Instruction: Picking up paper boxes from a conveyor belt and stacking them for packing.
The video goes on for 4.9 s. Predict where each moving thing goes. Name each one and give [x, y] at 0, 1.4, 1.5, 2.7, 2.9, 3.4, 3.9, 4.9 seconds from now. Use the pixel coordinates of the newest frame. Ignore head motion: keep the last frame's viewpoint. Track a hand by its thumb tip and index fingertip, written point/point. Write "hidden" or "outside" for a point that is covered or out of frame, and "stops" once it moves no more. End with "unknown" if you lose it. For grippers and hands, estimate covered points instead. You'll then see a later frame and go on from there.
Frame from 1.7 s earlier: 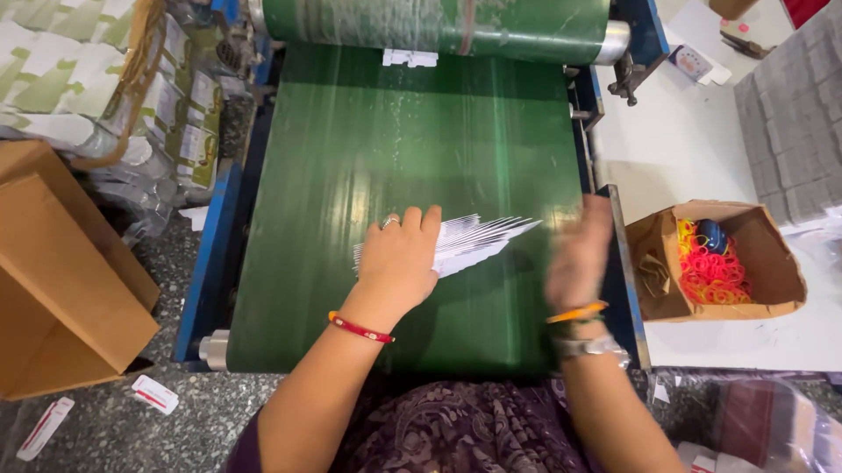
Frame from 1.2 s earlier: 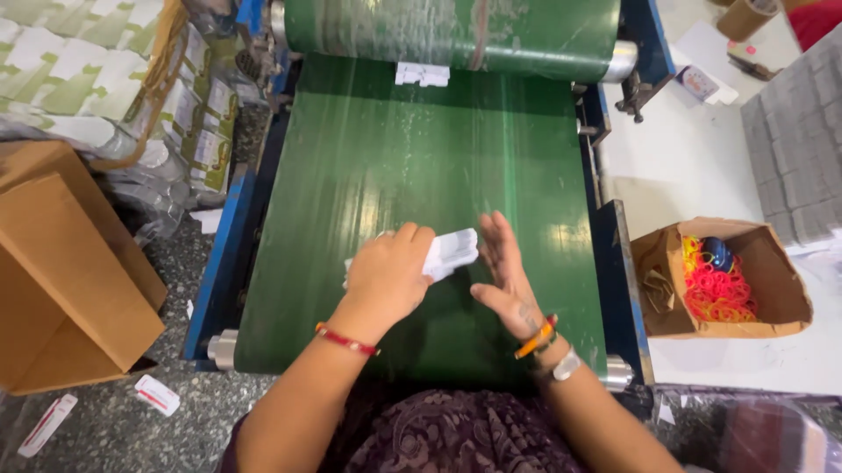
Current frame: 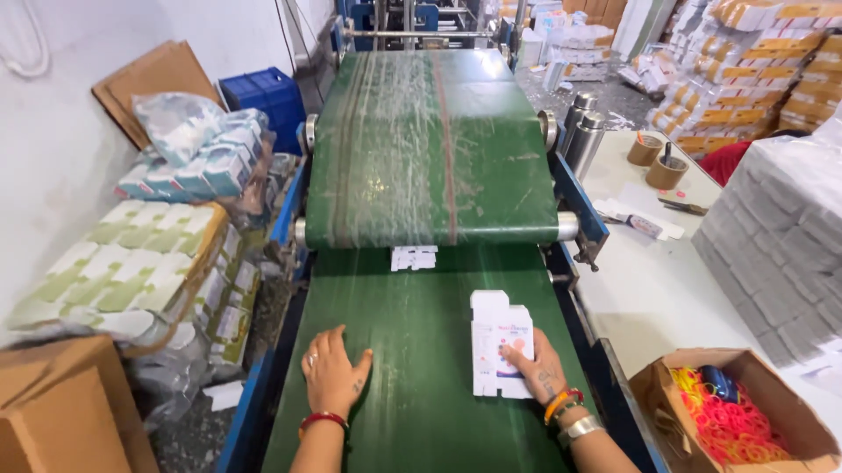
stack of flat white paper boxes: [501, 346] [511, 356] [511, 358] [451, 347] [448, 347] [448, 353] [449, 356] [448, 370]
left hand: [367, 351]/[339, 326] [365, 363]/[347, 345] [365, 363]/[346, 345] [448, 360]/[420, 327] [445, 363]/[425, 333] [445, 377]/[422, 338] [448, 382]/[426, 346] [443, 396]/[419, 358]
right hand: [504, 350]/[515, 333] [513, 364]/[523, 343] [513, 365]/[525, 344] [455, 355]/[470, 329] [451, 360]/[469, 330] [453, 371]/[471, 338] [457, 371]/[471, 342] [459, 381]/[470, 359]

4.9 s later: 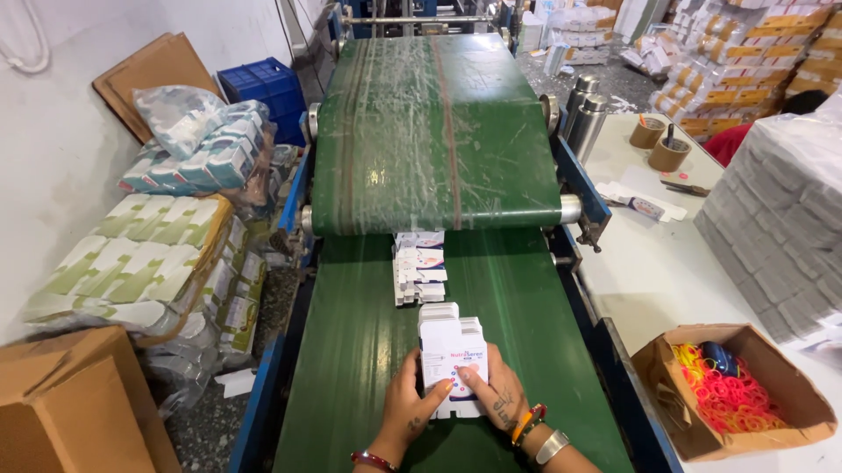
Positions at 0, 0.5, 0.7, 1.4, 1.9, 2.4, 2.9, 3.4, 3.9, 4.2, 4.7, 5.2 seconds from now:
stack of flat white paper boxes: [453, 359] [457, 367] [455, 371] [453, 382] [459, 395] [459, 398] [511, 371] [517, 377] [513, 391] [515, 366] [488, 382] [451, 403]
bunch of overlapping flat paper boxes: [420, 268] [420, 268] [420, 268] [420, 268] [420, 268] [420, 268] [414, 284] [437, 245] [438, 289] [441, 359] [407, 394] hidden
left hand: [449, 384]/[424, 348] [452, 393]/[427, 355] [452, 397]/[426, 358] [449, 410]/[423, 369] [452, 422]/[425, 379] [455, 421]/[428, 378] [392, 313]/[404, 311] [398, 256]/[417, 268] [422, 301]/[419, 300] [434, 376]/[421, 368] [446, 443]/[419, 351] [462, 437]/[447, 360]
right hand: [464, 370]/[474, 348] [468, 378]/[476, 356] [467, 382]/[477, 359] [466, 395]/[474, 368] [468, 408]/[479, 380] [472, 406]/[477, 377] [527, 373]/[528, 353] [529, 381]/[530, 363] [525, 397]/[528, 375] [531, 370]/[511, 358] [494, 399]/[512, 352] [540, 432]/[565, 337]

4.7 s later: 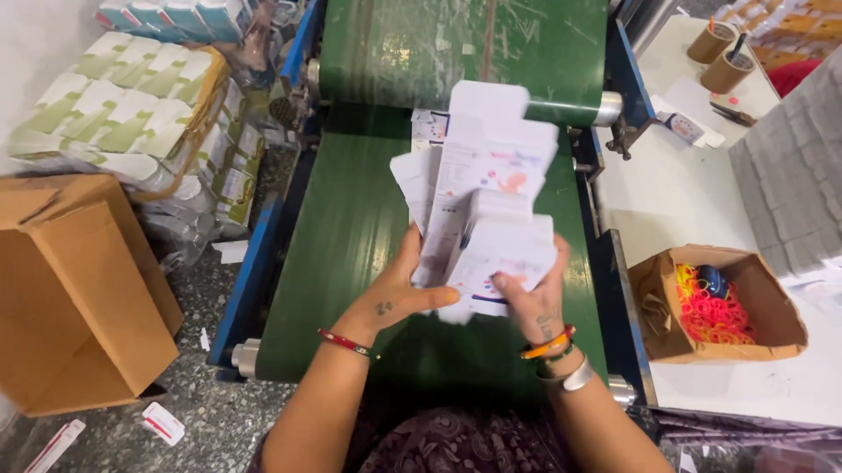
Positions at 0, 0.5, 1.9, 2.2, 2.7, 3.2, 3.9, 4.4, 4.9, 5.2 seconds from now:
stack of flat white paper boxes: [500, 256] [463, 268] [423, 298] [424, 306] [421, 312] [423, 318] [454, 299] [453, 282] [436, 279] [412, 294]
single flat printed paper box: [413, 181] [413, 181] [413, 181] [413, 181] [432, 254] [462, 277] [551, 216] hidden hidden hidden
left hand: [454, 299]/[438, 219] [467, 298]/[466, 229] [419, 309]/[455, 258] [419, 318]/[451, 277] [415, 334]/[445, 284] [409, 341]/[440, 293] [437, 318]/[480, 270] [444, 307]/[466, 244] [439, 310]/[447, 233] [416, 314]/[422, 246]
right hand: [501, 274]/[527, 235] [542, 303]/[586, 225] [643, 286]/[641, 251] [600, 251]/[594, 224] [453, 261]/[410, 240] [470, 287]/[464, 247] [578, 223]/[582, 213] [588, 229]/[561, 222] [523, 241]/[514, 214] [443, 322]/[435, 238]

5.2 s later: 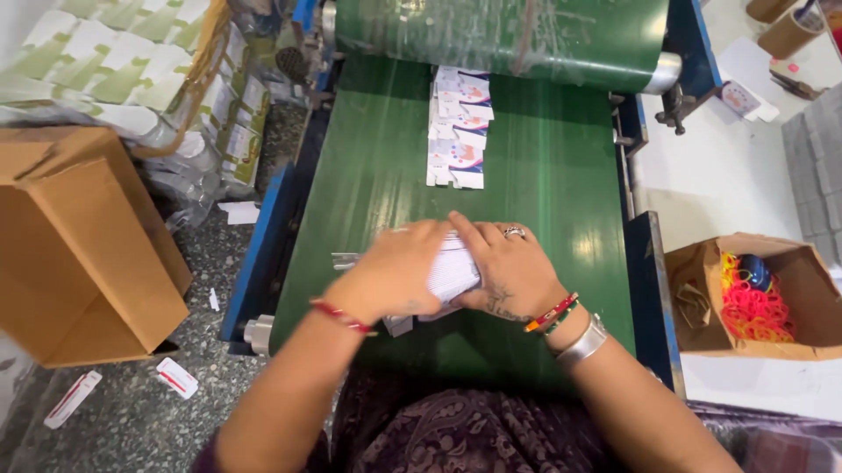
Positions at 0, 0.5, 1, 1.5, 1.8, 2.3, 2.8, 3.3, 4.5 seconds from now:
stack of flat white paper boxes: [428, 273] [427, 265] [423, 281] [526, 289] [583, 303] [563, 296] [540, 298] [501, 285] [462, 248]
bunch of overlapping flat paper boxes: [459, 129] [459, 129] [459, 129] [459, 129] [479, 129] [503, 131] [501, 139] [502, 177] hidden
left hand: [430, 294]/[439, 221] [258, 258]/[264, 246] [375, 246]/[399, 252] [399, 174]/[386, 167] [459, 112]/[415, 125] [461, 139]/[419, 123] [464, 152]/[423, 135] [445, 225]/[452, 195] [451, 261]/[440, 193]
right hand: [460, 304]/[454, 213] [449, 291]/[443, 234] [437, 301]/[426, 238] [524, 314]/[524, 247] [565, 322]/[593, 265] [546, 318]/[569, 259] [531, 321]/[542, 260] [519, 321]/[492, 256] [461, 282]/[454, 195]

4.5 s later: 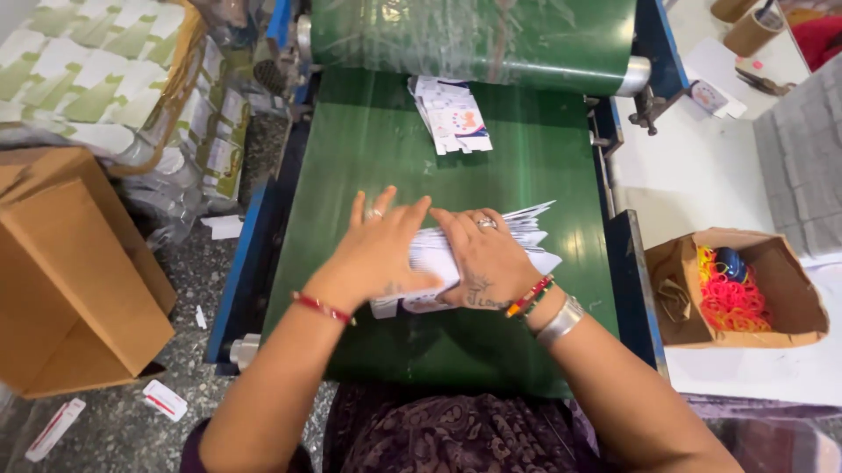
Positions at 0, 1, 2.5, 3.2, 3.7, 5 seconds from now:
stack of flat white paper boxes: [447, 263] [410, 272] [430, 265] [380, 239] [375, 298] [487, 284]
left hand: [437, 276]/[424, 209] [426, 310]/[422, 225] [406, 304]/[405, 222] [370, 279]/[374, 231] [337, 326]/[375, 284] [485, 327]/[460, 244]
right hand: [447, 297]/[438, 210] [435, 270]/[435, 206] [542, 207]/[529, 163] [699, 298]/[704, 292] [705, 289]/[712, 288] [569, 401]/[541, 303]

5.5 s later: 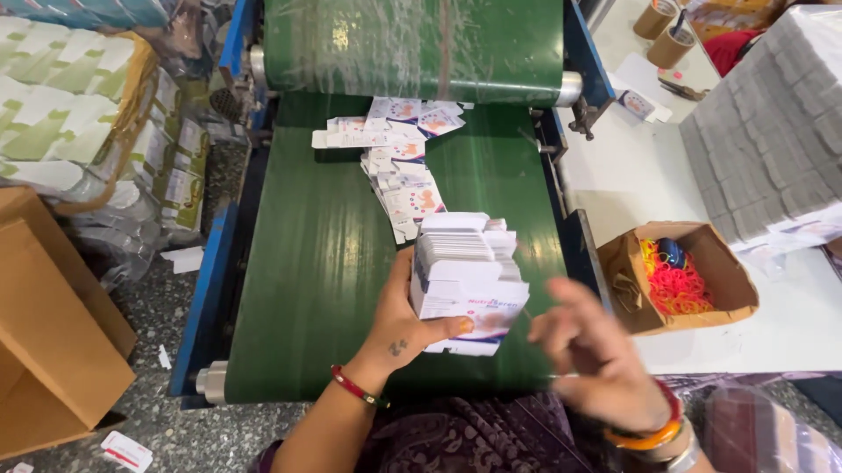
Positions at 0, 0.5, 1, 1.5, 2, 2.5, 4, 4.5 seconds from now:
stack of flat white paper boxes: [467, 282] [477, 292] [493, 328] [468, 325] [470, 283] [420, 247] [470, 331] [458, 336]
pink rubber band: hidden [565, 240] [570, 255] [542, 238] [491, 281] [444, 320] hidden hidden
left hand: [465, 322]/[438, 249] [473, 339]/[449, 255] [473, 375]/[466, 285] [455, 370]/[460, 280] [468, 328]/[441, 252] [419, 260]/[417, 221] [380, 314]/[368, 258] [387, 243]/[348, 205]
right hand: [559, 385]/[547, 286] [656, 368]/[614, 248] [678, 324]/[633, 206] [674, 255]/[622, 190] [548, 426]/[522, 292] [478, 409]/[461, 362] [595, 280]/[547, 241] [471, 389]/[450, 279]

